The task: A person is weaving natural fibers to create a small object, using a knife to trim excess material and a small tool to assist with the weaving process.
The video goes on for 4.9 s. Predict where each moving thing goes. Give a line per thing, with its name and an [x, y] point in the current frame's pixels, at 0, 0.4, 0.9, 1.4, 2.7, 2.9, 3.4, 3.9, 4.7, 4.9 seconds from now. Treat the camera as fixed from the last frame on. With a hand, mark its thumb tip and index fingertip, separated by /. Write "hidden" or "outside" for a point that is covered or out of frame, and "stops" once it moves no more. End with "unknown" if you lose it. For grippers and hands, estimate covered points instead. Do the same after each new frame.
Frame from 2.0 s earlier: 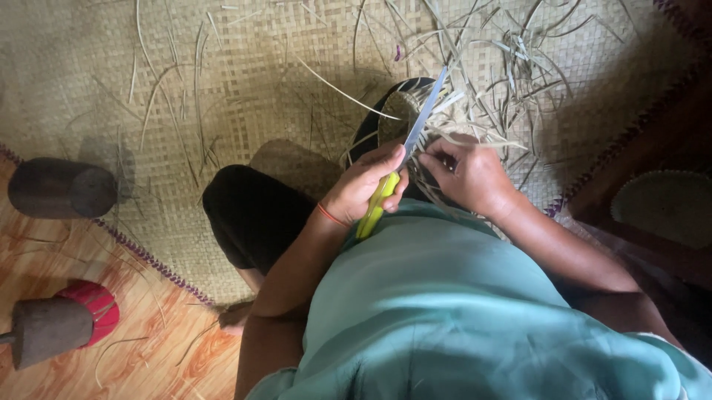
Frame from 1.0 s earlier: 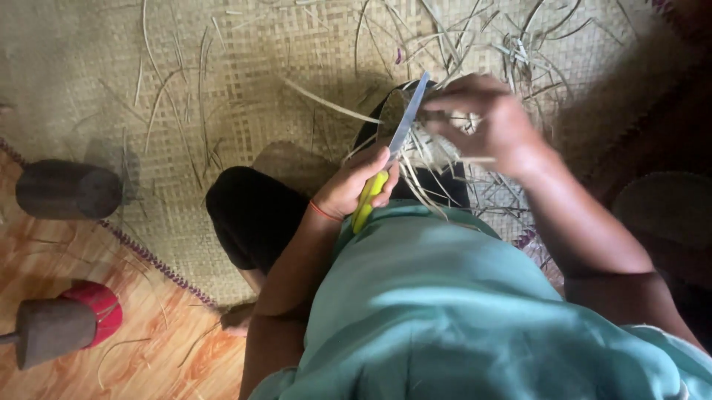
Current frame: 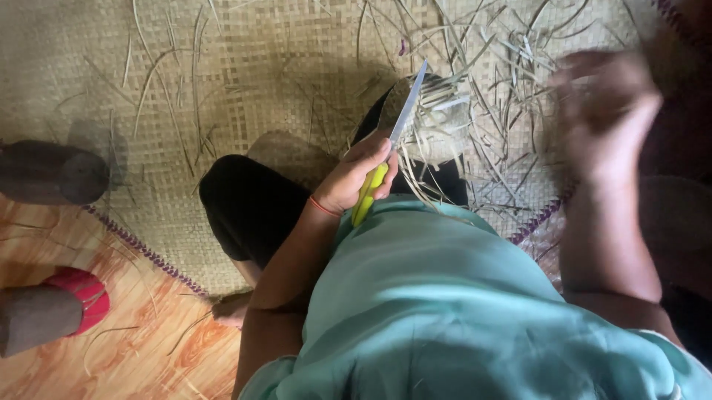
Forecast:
left hand: [384, 144]/[407, 129] [383, 147]/[395, 156] [378, 141]/[402, 148] [384, 135]/[402, 171] [385, 134]/[397, 143] [390, 135]/[394, 152] [388, 130]/[397, 149] [392, 133]/[403, 140] [397, 138]/[409, 148] [398, 140]/[404, 155]
right hand: [613, 82]/[611, 102] [446, 133]/[452, 97] [577, 74]/[577, 79] [420, 160]/[420, 149] [421, 155]/[426, 150] [445, 159]/[434, 156] [425, 159]/[431, 154] [417, 159]/[426, 153] [433, 163]/[432, 157] [430, 162]/[423, 156]

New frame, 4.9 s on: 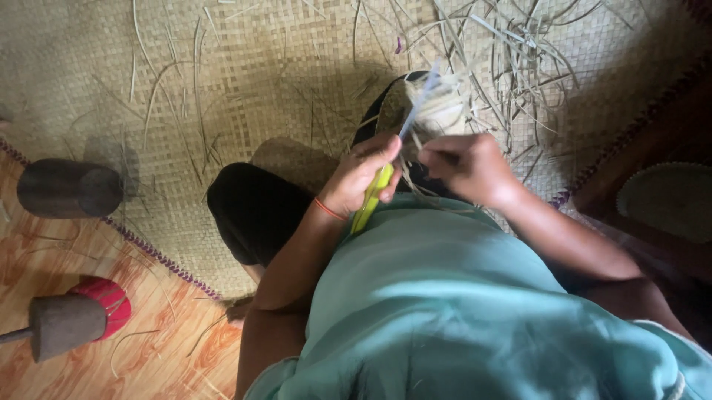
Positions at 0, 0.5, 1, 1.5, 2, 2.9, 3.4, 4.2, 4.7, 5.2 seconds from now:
small woven fiber basket: [428, 112] [420, 114] [418, 111] [417, 110] [419, 110] [422, 114] [419, 120] stops
left hand: [396, 139]/[403, 154] [389, 139]/[407, 134] [381, 130]/[396, 142] [384, 131]/[395, 142] [383, 132]/[396, 146] [396, 133]/[400, 149] [386, 145]/[394, 155] [386, 136]/[405, 139] [390, 139]/[409, 141] [388, 137]/[399, 153]
right hand: [428, 160]/[421, 154] [433, 142]/[435, 132] [418, 154]/[425, 148] [418, 151]/[424, 149] [422, 149]/[428, 147] [428, 166]/[429, 164] [546, 73]/[541, 60] [415, 153]/[418, 146] stops

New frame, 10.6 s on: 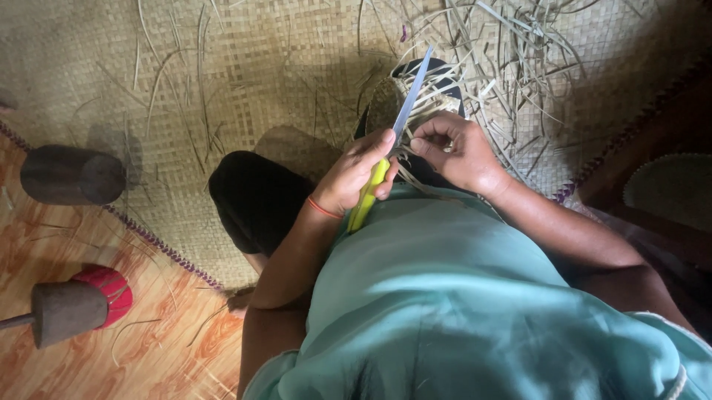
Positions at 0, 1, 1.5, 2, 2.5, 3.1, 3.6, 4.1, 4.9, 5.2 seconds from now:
knife with yellow-green handle: [393, 141] [358, 127] [336, 106] [318, 108] [331, 107] [322, 110] [305, 107] [316, 108] [316, 101] [308, 110]
small woven fiber basket: [416, 113] [400, 115] [392, 96] [404, 84] [406, 90] [401, 97] [395, 105] [395, 106] [398, 107] [402, 103]
left hand: [390, 132]/[403, 146] [347, 115]/[369, 146] [319, 77]/[348, 90] [344, 113]/[334, 89] [366, 122]/[358, 85] [353, 116]/[344, 75] [340, 118]/[325, 72] [352, 116]/[334, 70] [351, 98]/[326, 44] [335, 116]/[335, 59]
right hand: [413, 146]/[416, 141] [541, 60]/[575, 52] [402, 131]/[403, 77] [428, 101]/[428, 57] [434, 110]/[434, 61] [428, 102]/[428, 63] [443, 88]/[417, 87] [440, 78]/[417, 88] [437, 74]/[414, 86] [443, 76]/[401, 94]

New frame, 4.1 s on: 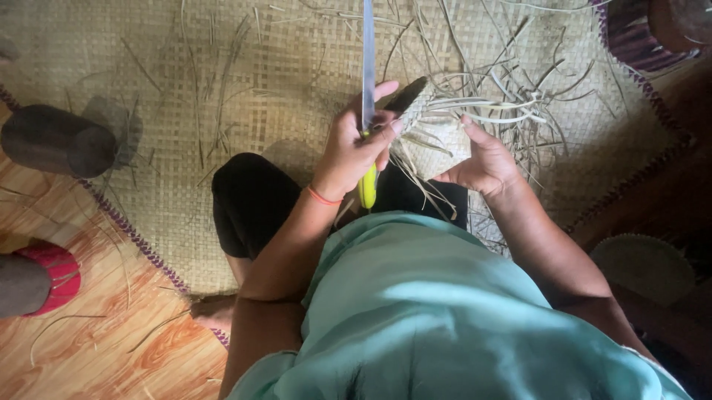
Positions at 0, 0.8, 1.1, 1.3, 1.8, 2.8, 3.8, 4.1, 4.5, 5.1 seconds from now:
knife with yellow-green handle: [368, 111] [374, 103] [366, 108] [376, 107] [387, 113] [386, 124] [398, 143] [390, 141] [386, 140] [384, 133]
small woven fiber basket: [428, 130] [432, 130] [439, 126] [441, 128] [444, 128] [445, 122] [450, 118] [447, 118] [442, 112] [432, 110]
left hand: [401, 124]/[391, 84] [411, 105]/[393, 61] [396, 116]/[398, 74] [407, 134]/[405, 74] [406, 141]/[412, 74] [416, 143]/[407, 121] [435, 149]/[422, 147] [422, 148]/[416, 141] [425, 141]/[408, 137] [426, 139]/[409, 153]
right hand: [467, 117]/[440, 124] [467, 112]/[438, 121] [471, 115]/[431, 123] [467, 114]/[424, 125] [477, 115]/[440, 122] [503, 113]/[499, 119] [439, 112]/[456, 148] [654, 55]/[671, 22] [446, 157]/[462, 130] [419, 145]/[432, 141]

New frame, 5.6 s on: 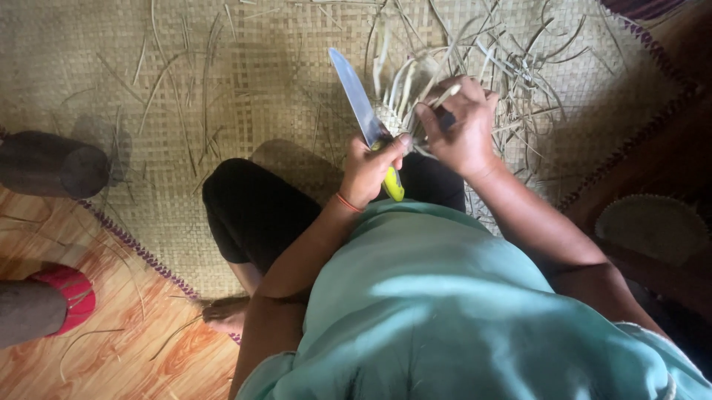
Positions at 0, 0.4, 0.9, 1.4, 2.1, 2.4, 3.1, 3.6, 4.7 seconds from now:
knife with yellow-green handle: [368, 126] [371, 122] [368, 121] [366, 122] [343, 116] [334, 118] [343, 119] [300, 126] [285, 122]
small woven fiber basket: [416, 109] [420, 113] [419, 120] [416, 122] [411, 115] [408, 115] [411, 122] [435, 99] [405, 103]
left hand: [415, 137]/[397, 152] [405, 143]/[393, 124] [408, 140]/[392, 132] [404, 137]/[391, 135] [373, 116]/[376, 104] [364, 111]/[366, 99] [385, 120]/[365, 95] [310, 139]/[287, 119] [365, 89]/[369, 74]
right hand: [418, 107]/[425, 108] [429, 103]/[442, 118] [428, 106]/[436, 110] [423, 110]/[434, 116] [550, 52]/[554, 51] [459, 105]/[450, 78] [444, 79]/[426, 94] [484, 68]/[442, 90] [477, 184]/[488, 154]

